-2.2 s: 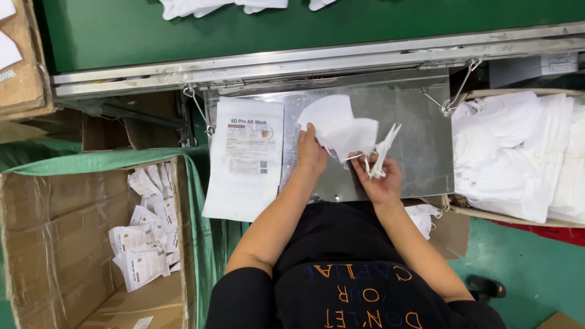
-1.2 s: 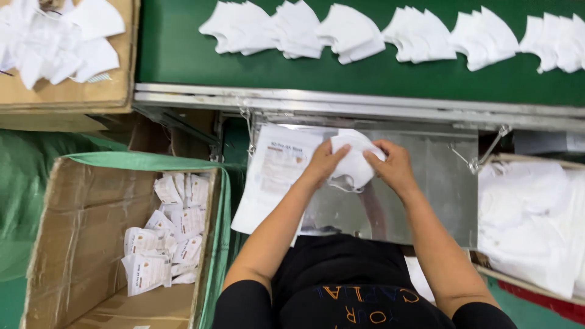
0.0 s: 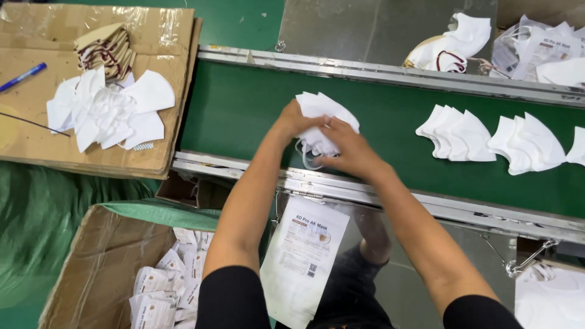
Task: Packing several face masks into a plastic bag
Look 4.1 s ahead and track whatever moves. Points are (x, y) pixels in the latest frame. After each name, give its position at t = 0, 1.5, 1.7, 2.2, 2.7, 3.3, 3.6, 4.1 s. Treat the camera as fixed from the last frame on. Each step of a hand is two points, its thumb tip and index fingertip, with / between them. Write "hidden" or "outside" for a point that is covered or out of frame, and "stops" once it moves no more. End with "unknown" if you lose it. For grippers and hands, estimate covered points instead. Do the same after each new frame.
bunch of white face masks: (327, 121) (399, 181) (430, 247) (371, 255) (386, 252) (370, 247) (378, 237) (422, 324)
printed plastic mask bag: (303, 259) (303, 259) (303, 259) (303, 259) (304, 284) (343, 307) (352, 304) (347, 313)
left hand: (327, 120)/(317, 103) (301, 161)/(281, 135) (298, 186)/(287, 168) (358, 272)/(369, 234) (331, 220)/(326, 206) (346, 268)/(342, 259) (352, 262)/(344, 253) (354, 264)/(356, 256)
right hand: (331, 148)/(337, 122) (384, 176)/(377, 164) (372, 209)/(376, 198) (361, 273)/(376, 233) (388, 258)/(391, 235) (363, 260)/(366, 228) (375, 249)/(376, 225) (408, 307)/(397, 276)

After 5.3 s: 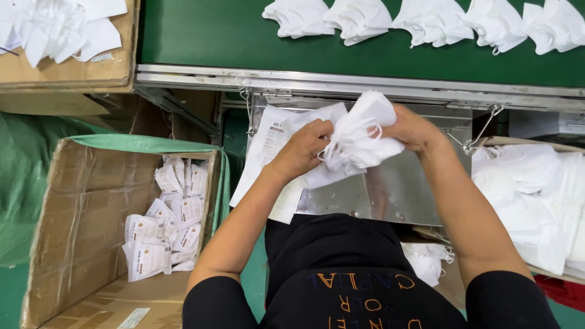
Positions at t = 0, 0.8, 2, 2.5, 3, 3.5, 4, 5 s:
bunch of white face masks: (364, 133) (347, 128) hidden hidden hidden hidden hidden hidden
printed plastic mask bag: (324, 160) (335, 164) (345, 172) (332, 170) (440, 173) stops
bunch of white face masks: (395, 20) (395, 20) (395, 20) (395, 20) (352, 37) (292, 25) (246, 30) (359, 73)
left hand: (324, 155)/(331, 148) (346, 151)/(329, 104) (344, 146)/(338, 143) (329, 141)/(328, 141) (246, 22)/(216, 6) (234, 16)/(204, 30) (226, 39)/(219, 42) (351, 77)/(343, 32)
right hand: (372, 136)/(364, 113) (368, 148)/(355, 133) (353, 163)/(346, 156) (349, 173)/(346, 165) (434, 72)/(460, 41) (334, 51)/(351, 23) (279, 36)/(280, 10) (348, 60)/(355, 37)

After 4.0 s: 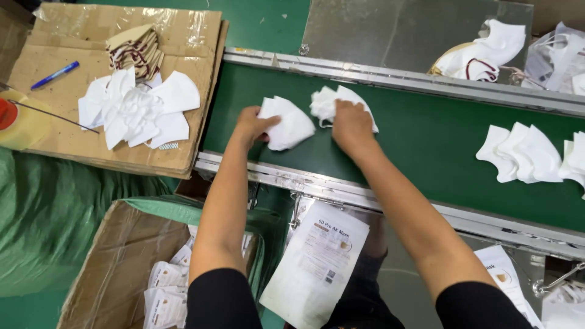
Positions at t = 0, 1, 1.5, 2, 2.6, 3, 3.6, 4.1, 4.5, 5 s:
bunch of white face masks: (302, 119) (438, 242) (442, 317) outside (420, 307) (419, 303) outside (431, 328) outside outside
printed plastic mask bag: (315, 263) (315, 263) (315, 263) (315, 263) (322, 309) outside (390, 316) (413, 318) outside (378, 325)
left hand: (280, 119)/(272, 117) (404, 199)/(402, 155) (360, 237)/(360, 201) (367, 291)/(383, 264) (314, 245)/(321, 242) (363, 296)/(364, 285) (374, 293)/(383, 282) (395, 299)/(398, 296) (386, 297)/(380, 252) (387, 309)/(378, 279)
right hand: (332, 124)/(337, 100) (404, 185)/(415, 161) (406, 245)/(415, 232) (366, 313)/(388, 278) (417, 272)/(423, 252) (382, 282)/(391, 251) (442, 328)/(427, 282) (401, 266)/(402, 236) (409, 300)/(403, 263) (399, 309)/(390, 288)

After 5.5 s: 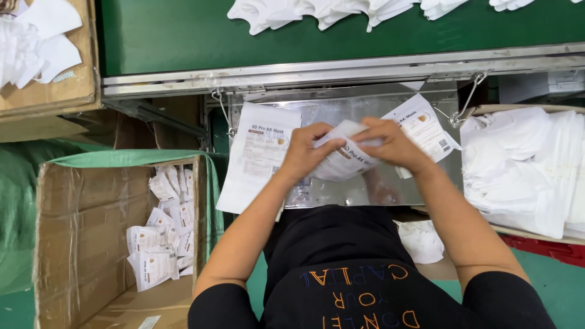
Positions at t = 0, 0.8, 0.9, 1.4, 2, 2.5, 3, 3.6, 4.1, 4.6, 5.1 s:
printed plastic mask bag: (343, 154) (327, 145) (332, 132) (374, 125) stops
bunch of white face masks: (352, 11) (352, 11) (352, 11) outside outside outside outside (315, 139) (319, 167) (359, 134) (379, 106)
printed plastic mask bag: (258, 155) (258, 155) (258, 155) (258, 155) (258, 155) (258, 155) (258, 155) (258, 155) (258, 155) (317, 160) (349, 156)
left hand: (350, 151)/(343, 136) (308, 115)/(307, 118) (312, 107)/(308, 109) (271, 3)/outside (302, 2)/(292, 15) (325, 61)/outside (326, 29)/outside (317, 167)/(304, 103) (317, 158)/(311, 128) (309, 158)/(310, 150) (323, 151)/(322, 144)
right hand: (353, 160)/(344, 148) (370, 161)/(367, 157) (409, 113)/(415, 111) outside (331, 28)/outside (313, 53)/outside (345, 1)/outside (306, 133)/(312, 117) (339, 164)/(341, 141) (364, 141)/(362, 115) (344, 138)/(345, 111)

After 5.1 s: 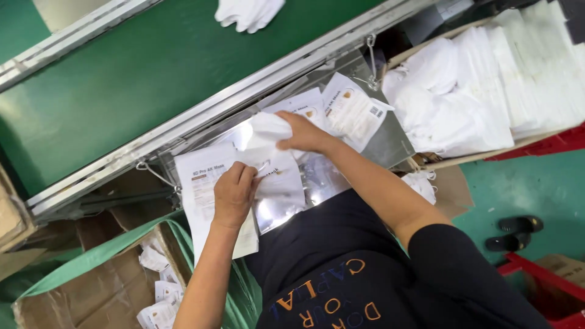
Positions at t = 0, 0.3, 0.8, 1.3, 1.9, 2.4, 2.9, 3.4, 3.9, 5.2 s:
bunch of white face masks: (268, 131) (270, 124) (274, 129) (243, 123) (258, 165) hidden hidden hidden hidden hidden
printed plastic mask bag: (277, 178) (269, 169) (269, 190) (242, 167) (263, 192) (267, 174) (269, 188) (296, 165) (301, 172) (359, 99)
bunch of white face masks: (249, 13) (249, 13) (249, 13) (249, 13) (249, 13) (249, 13) (249, 13) (249, 13) (249, 13) (206, 44)
left hand: (260, 177)/(255, 173) (263, 174)/(258, 166) (271, 177)/(270, 166) (268, 163)/(264, 157) (265, 183)/(248, 162) (277, 171)/(268, 162) (246, 162)/(242, 165) (287, 144)/(283, 141) (285, 141)/(281, 141) (208, 69)/(188, 70)
right hand: (277, 154)/(267, 128) (279, 131)/(272, 102) (286, 137)/(265, 118) (260, 138)/(241, 116) (284, 171)/(266, 158) (285, 163)/(271, 156) (253, 171)/(258, 160) (320, 159)/(317, 133) (331, 169)/(328, 164) (250, 38)/(245, 16)

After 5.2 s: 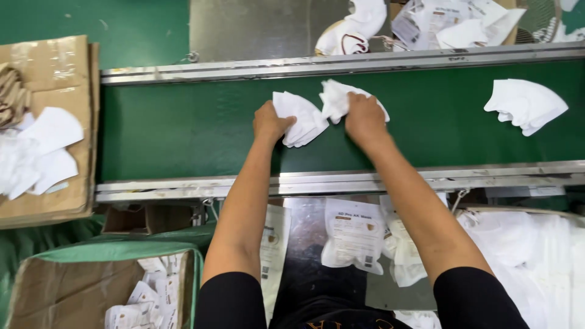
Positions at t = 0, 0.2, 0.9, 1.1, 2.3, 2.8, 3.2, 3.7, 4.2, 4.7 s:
bunch of white face masks: (320, 111) (306, 117) (295, 142) (331, 162) (296, 301) (320, 253) (311, 261) (337, 273) (333, 269) (304, 297)
printed plastic mask bag: (273, 251) (273, 251) (273, 251) (273, 251) (273, 251) (256, 254) (298, 284) (312, 284) (300, 292) (286, 269)
left hand: (296, 119)/(277, 111) (303, 113)/(298, 103) (314, 134)/(295, 106) (295, 130)/(275, 100) (297, 283)/(300, 248) (252, 218)/(250, 212) (306, 258)/(300, 248) (310, 263)/(306, 254) (318, 269)/(321, 262) (316, 251)/(315, 245)
right hand: (348, 111)/(352, 92) (308, 151)/(317, 111) (307, 143)/(304, 108) (354, 108)/(345, 99) (300, 287)/(304, 250) (337, 220)/(335, 199) (311, 249)/(309, 217) (342, 233)/(344, 207) (341, 228)/(329, 208) (333, 239)/(315, 201)

